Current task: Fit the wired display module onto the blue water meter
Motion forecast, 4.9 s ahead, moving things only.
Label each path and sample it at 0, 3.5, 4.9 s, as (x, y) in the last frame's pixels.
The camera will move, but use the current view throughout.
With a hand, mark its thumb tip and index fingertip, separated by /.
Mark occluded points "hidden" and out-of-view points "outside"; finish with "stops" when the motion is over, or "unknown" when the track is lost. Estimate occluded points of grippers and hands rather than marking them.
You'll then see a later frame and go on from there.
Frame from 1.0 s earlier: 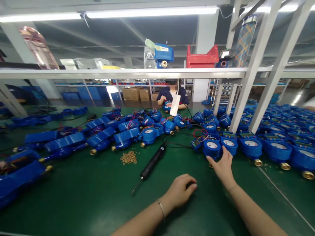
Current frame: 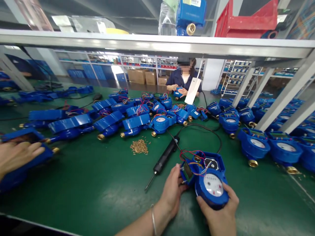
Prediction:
blue water meter with white dial: (212, 183) (195, 170) (195, 170)
wired LCD module in blue housing: (188, 172) (193, 143) (200, 148)
left hand: (179, 165)/(186, 165) (187, 148)/(184, 157) (189, 157)/(188, 163)
right hand: (202, 197)/(224, 186) (205, 153)/(198, 138) (206, 160)/(202, 144)

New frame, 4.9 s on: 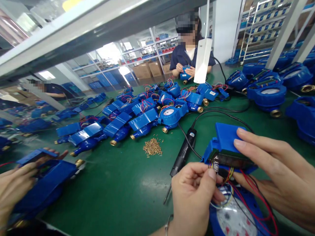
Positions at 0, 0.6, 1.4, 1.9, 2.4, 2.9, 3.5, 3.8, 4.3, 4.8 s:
left hand: (215, 169)/(213, 176) (217, 169)/(214, 180) (214, 170)/(207, 175) (214, 171)/(211, 180) (218, 169)/(217, 158) (218, 173)/(219, 160) (215, 172)/(187, 144) (214, 172)/(184, 146) (216, 171)/(200, 148) (218, 172)/(218, 157)
right hand: (246, 170)/(236, 148) (243, 171)/(240, 147) (243, 171)/(239, 147) (243, 171)/(237, 146) (242, 170)/(234, 141) (243, 168)/(235, 137) (243, 167)/(230, 140) (243, 171)/(230, 142) (241, 167)/(230, 142) (237, 168)/(228, 142)

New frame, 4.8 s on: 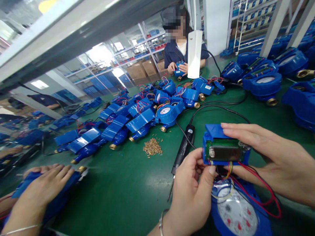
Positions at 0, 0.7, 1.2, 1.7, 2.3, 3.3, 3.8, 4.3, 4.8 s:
wired LCD module in blue housing: (226, 147) (222, 151) (216, 152) (232, 154) (230, 145) (225, 150) (233, 159) (225, 165) (212, 158)
left hand: (215, 167)/(215, 153) (206, 162)/(211, 158) (212, 172)/(220, 169) (220, 179)/(230, 169) (212, 152)/(223, 148) (218, 201)/(219, 130) (219, 176)/(248, 135) (214, 177)/(222, 140) (212, 176)/(189, 138)
right hand: (233, 162)/(223, 137) (249, 174)/(225, 136) (224, 173)/(217, 136) (234, 172)/(237, 140) (230, 164)/(232, 135) (228, 165)/(223, 137) (228, 170)/(228, 144) (243, 147)/(240, 121) (215, 182)/(201, 162)

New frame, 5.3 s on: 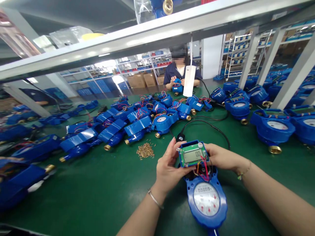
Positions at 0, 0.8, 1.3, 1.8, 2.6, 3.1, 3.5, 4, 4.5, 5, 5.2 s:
wired LCD module in blue housing: (193, 155) (198, 155) (195, 153) (199, 158) (195, 157) (181, 155) (179, 154) (181, 153) stops
left hand: (195, 169)/(174, 138) (200, 172)/(187, 143) (196, 168)/(185, 144) (200, 175)/(185, 144) (196, 173)/(180, 143) (187, 167)/(173, 149) (184, 164)/(173, 153) (186, 166)/(182, 157) stops
right hand: (197, 166)/(188, 160) (201, 160)/(194, 151) (198, 164)/(192, 151) (199, 171)/(191, 150) (196, 165)/(192, 160) (204, 177)/(200, 171) (201, 168)/(201, 164) (200, 167)/(200, 167) (199, 167)/(202, 169) (197, 165)/(194, 161) (198, 163)/(196, 160)

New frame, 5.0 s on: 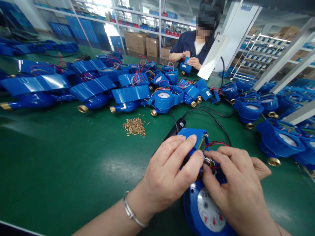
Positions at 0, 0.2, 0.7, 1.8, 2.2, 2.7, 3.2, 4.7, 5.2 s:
wired LCD module in blue housing: (194, 146) (194, 146) (195, 146) (202, 147) (201, 148) (201, 147) (202, 149) (204, 152) (203, 152)
left hand: (195, 164)/(200, 156) (193, 164)/(199, 154) (196, 162)/(196, 151) (199, 165)/(191, 144) (199, 165)/(193, 147) (199, 164)/(192, 146) (200, 167)/(189, 146) (205, 173)/(187, 146) (205, 174)/(187, 147)
right hand: (209, 165)/(206, 158) (210, 162)/(208, 157) (207, 165)/(205, 164) (211, 160)/(206, 159) (208, 162)/(204, 160) (206, 162)/(205, 159) (208, 162)/(206, 163) (214, 160)/(211, 165) (211, 165)/(210, 167)

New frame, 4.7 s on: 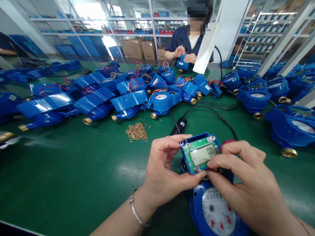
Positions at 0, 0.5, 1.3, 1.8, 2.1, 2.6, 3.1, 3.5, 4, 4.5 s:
wired LCD module in blue housing: (201, 153) (201, 154) (203, 158) (202, 156) (202, 157) (203, 157) (205, 165) (204, 166) (196, 158) (201, 168)
left hand: (205, 176)/(180, 150) (205, 177)/(180, 152) (208, 183)/(184, 156) (209, 181)/(180, 154) (208, 181)/(180, 152) (207, 182)/(178, 153) (212, 194)/(203, 142) (211, 192)/(204, 148) (203, 174)/(190, 141) (205, 180)/(193, 153)
right hand: (213, 161)/(210, 167) (211, 166)/(210, 169) (215, 170)/(210, 174) (215, 169)/(211, 172) (215, 169)/(212, 171) (213, 165)/(232, 137) (206, 179)/(214, 133) (205, 179)/(212, 134) (223, 187)/(221, 178) (218, 184)/(220, 180)

